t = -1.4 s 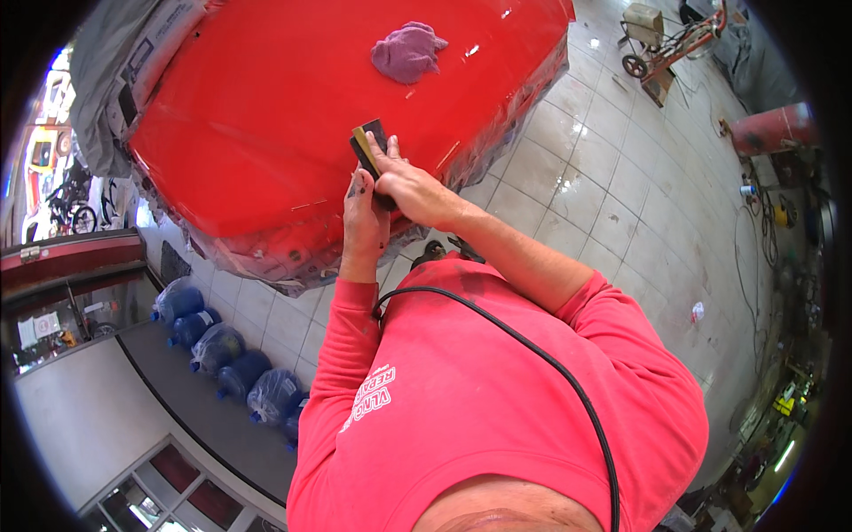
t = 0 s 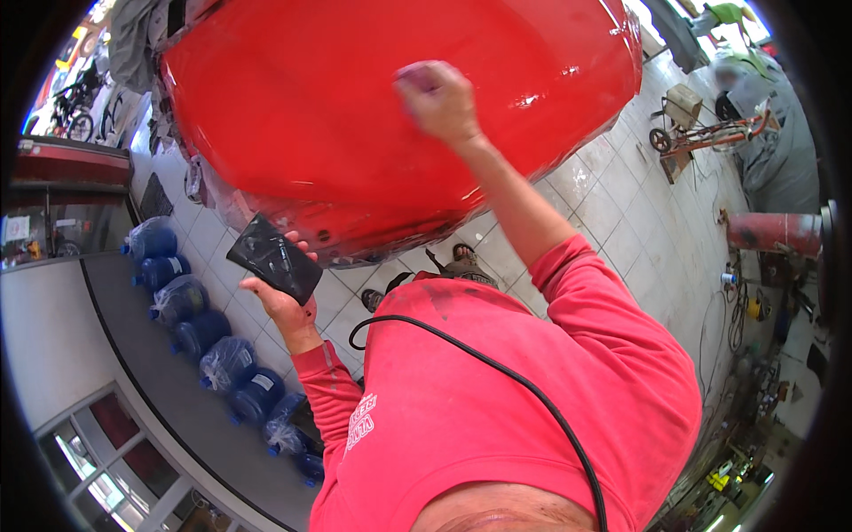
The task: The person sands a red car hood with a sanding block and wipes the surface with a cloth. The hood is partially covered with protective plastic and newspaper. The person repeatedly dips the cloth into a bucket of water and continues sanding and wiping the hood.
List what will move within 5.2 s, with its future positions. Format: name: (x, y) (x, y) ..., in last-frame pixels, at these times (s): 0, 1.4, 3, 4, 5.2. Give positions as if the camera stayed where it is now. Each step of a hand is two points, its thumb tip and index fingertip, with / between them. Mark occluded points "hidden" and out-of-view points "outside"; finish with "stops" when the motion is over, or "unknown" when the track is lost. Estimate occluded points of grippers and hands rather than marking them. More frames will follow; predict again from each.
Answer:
black and yellow sanding block: (274, 259) (159, 249) hidden (133, 136) (338, 4)
purple cloth: (418, 82) (174, 247) hidden (145, 136) (317, 22)
left hand: (237, 284)/(272, 227) (169, 251)/(175, 252) (229, 191)/(227, 192) (144, 123)/(151, 121) (359, 11)/(329, 4)
right hand: (393, 88)/(400, 80) (326, 87)/(399, 87) (251, 122)/(280, 100) (285, 371)/(314, 370) (433, 416)/(429, 416)

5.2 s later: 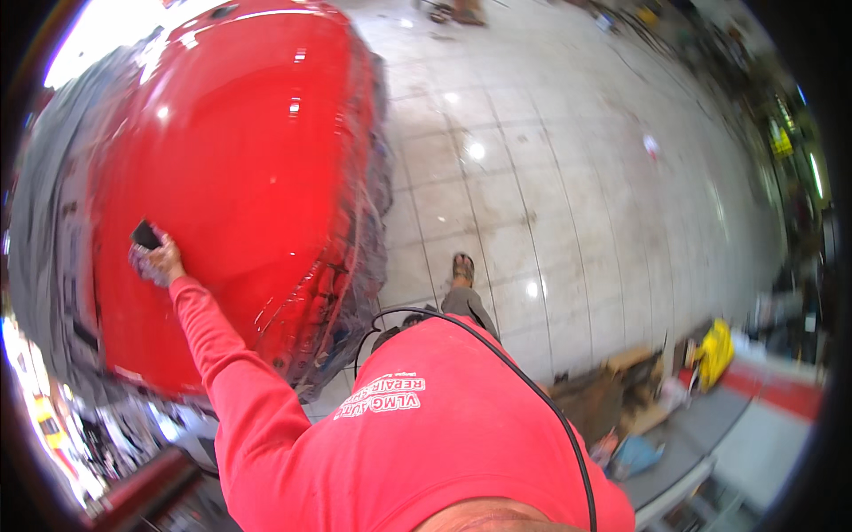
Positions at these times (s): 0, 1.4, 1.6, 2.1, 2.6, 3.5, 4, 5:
black and yellow sanding block: (146, 237) (221, 172) (227, 165) (230, 144) (139, 193) (224, 135) (185, 152) (118, 167)
purple cloth: (148, 262) (184, 110) (179, 118) (197, 69) (244, 20) (244, 14) (244, 14) (236, 18)
left hand: (159, 225)/(143, 242) (233, 160)/(203, 175) (241, 154)/(216, 169) (237, 136)/(215, 141) (146, 186)/(135, 197) (223, 141)/(201, 134) (196, 151)/(179, 147) (132, 158)/(121, 164)
right hand: (530, 377)/(530, 379) (259, 104)/(213, 74) (210, 143)/(170, 135) (202, 83)/(187, 80) (255, 34)/(236, 25) (254, 27)/(238, 17) (254, 26)/(238, 17) (247, 28)/(231, 19)

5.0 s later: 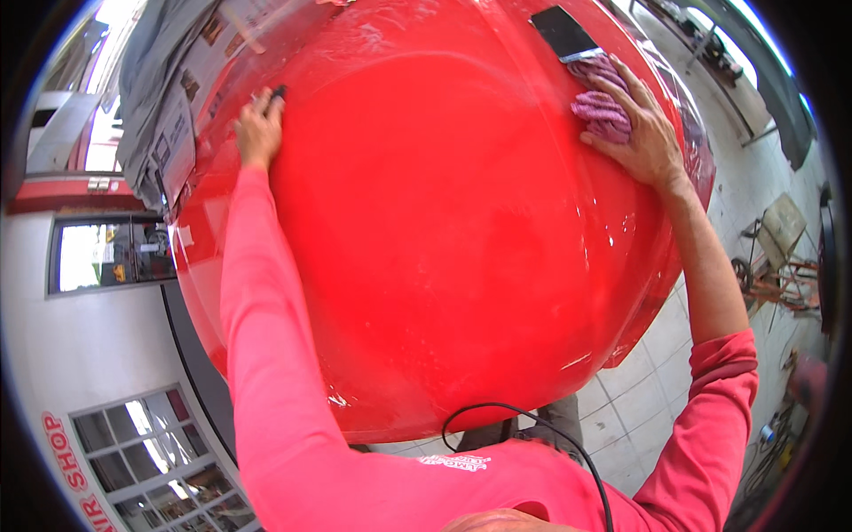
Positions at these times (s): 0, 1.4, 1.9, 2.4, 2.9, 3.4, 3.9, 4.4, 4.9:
black and yellow sanding block: (274, 98) (303, 85) (256, 153) (321, 327) (312, 283) (262, 149) (247, 130) (333, 180) (412, 291)
purple cloth: (600, 102) (605, 106) (619, 106) (638, 108) (642, 107) (623, 99) (605, 100) (629, 107) (632, 100)
left hand: (298, 105)/(287, 90) (315, 97)/(302, 83) (263, 164)/(254, 149) (323, 329)/(309, 304) (320, 295)/(310, 270) (271, 164)/(262, 145) (270, 138)/(262, 120) (334, 202)/(329, 172) (409, 291)/(413, 259)
right hand: (595, 135)/(602, 77) (593, 138)/(601, 80) (611, 135)/(613, 79) (633, 131)/(633, 87) (640, 129)/(640, 83) (620, 129)/(619, 82) (610, 132)/(611, 77) (614, 137)/(620, 82) (621, 132)/(618, 78)

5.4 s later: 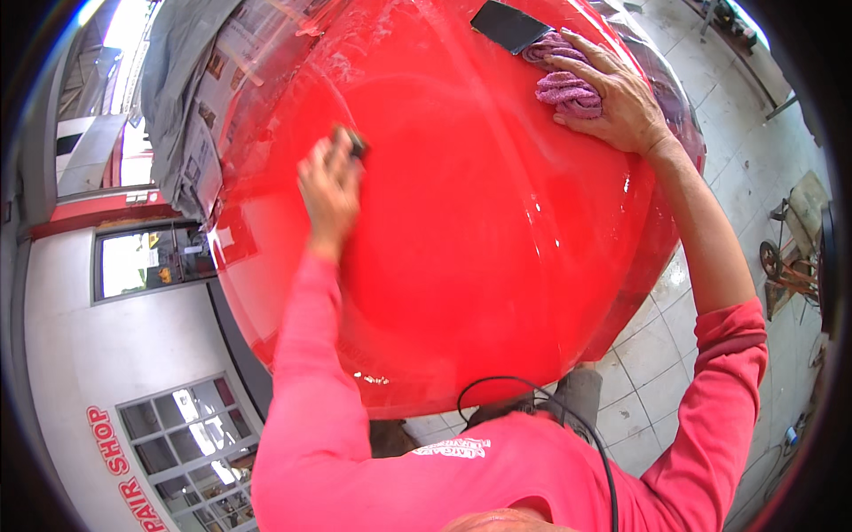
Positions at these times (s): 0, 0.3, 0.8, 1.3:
black and yellow sanding block: (350, 146) (356, 161) (434, 284) (394, 117)
purple cloth: (566, 78) (568, 82) (556, 79) (548, 81)
left hand: (358, 163)/(346, 134) (357, 185)/(351, 157) (429, 276)/(425, 242) (401, 134)/(394, 103)
right hand: (566, 114)/(551, 59) (561, 118)/(550, 57) (552, 113)/(544, 55) (548, 114)/(539, 59)

